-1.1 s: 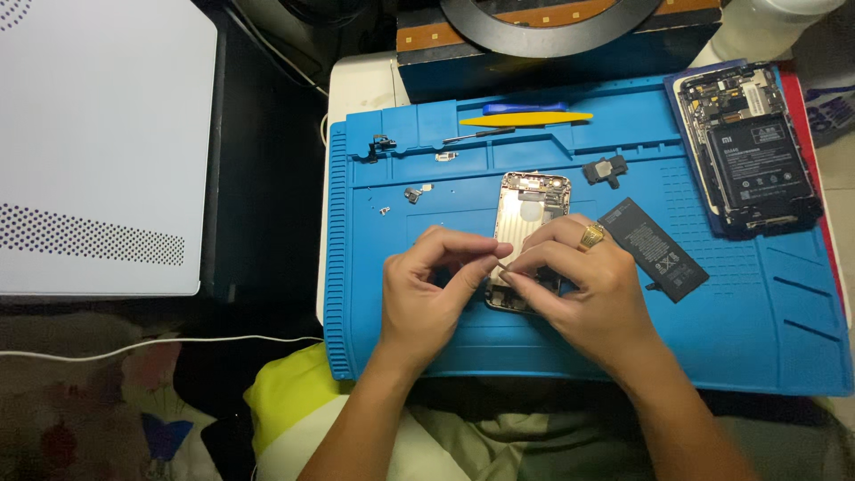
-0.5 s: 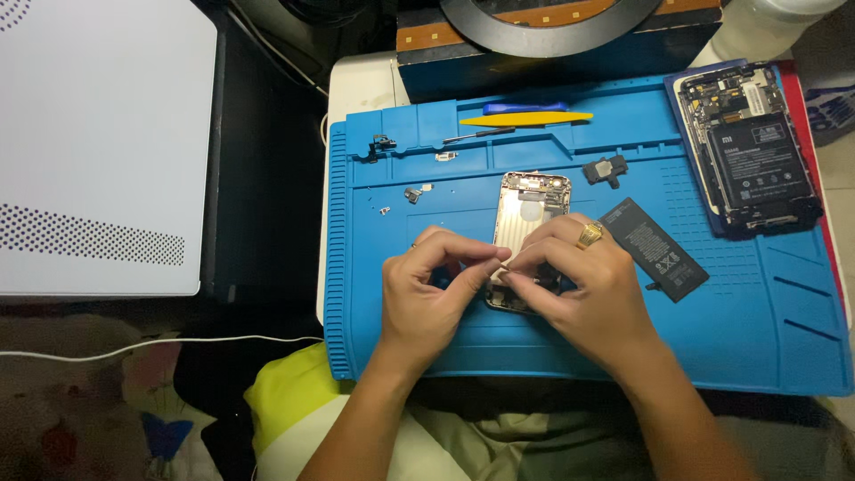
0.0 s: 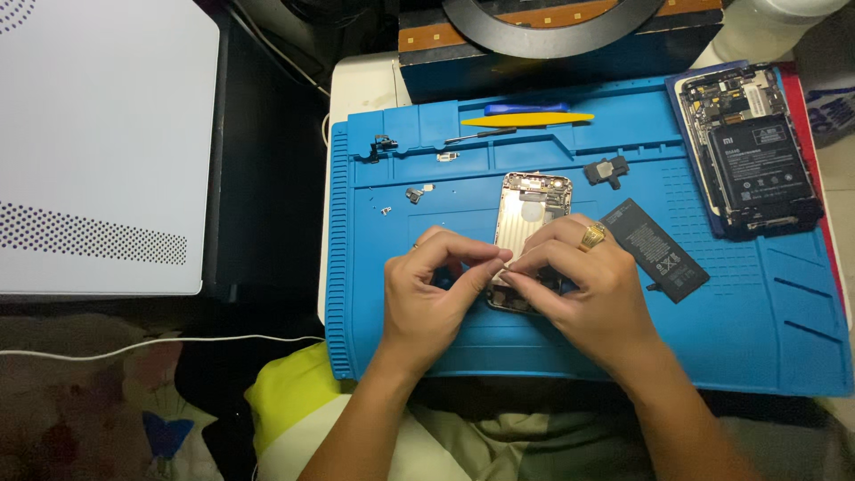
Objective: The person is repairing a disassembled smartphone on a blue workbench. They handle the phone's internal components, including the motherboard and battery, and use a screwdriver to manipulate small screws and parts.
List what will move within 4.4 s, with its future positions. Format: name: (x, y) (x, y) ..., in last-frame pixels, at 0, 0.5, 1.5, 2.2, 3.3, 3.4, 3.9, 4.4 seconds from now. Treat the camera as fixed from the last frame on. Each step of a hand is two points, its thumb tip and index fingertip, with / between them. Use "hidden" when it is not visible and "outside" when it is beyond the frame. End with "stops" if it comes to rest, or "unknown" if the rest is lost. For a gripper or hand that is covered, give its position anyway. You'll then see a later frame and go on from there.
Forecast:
right hand: (505, 268)/(520, 276) (505, 269)/(518, 274) (507, 271)/(519, 277) (505, 272)/(519, 275) (505, 272)/(520, 277) (507, 271)/(522, 276) (501, 275)/(521, 268) (559, 254)/(541, 250)

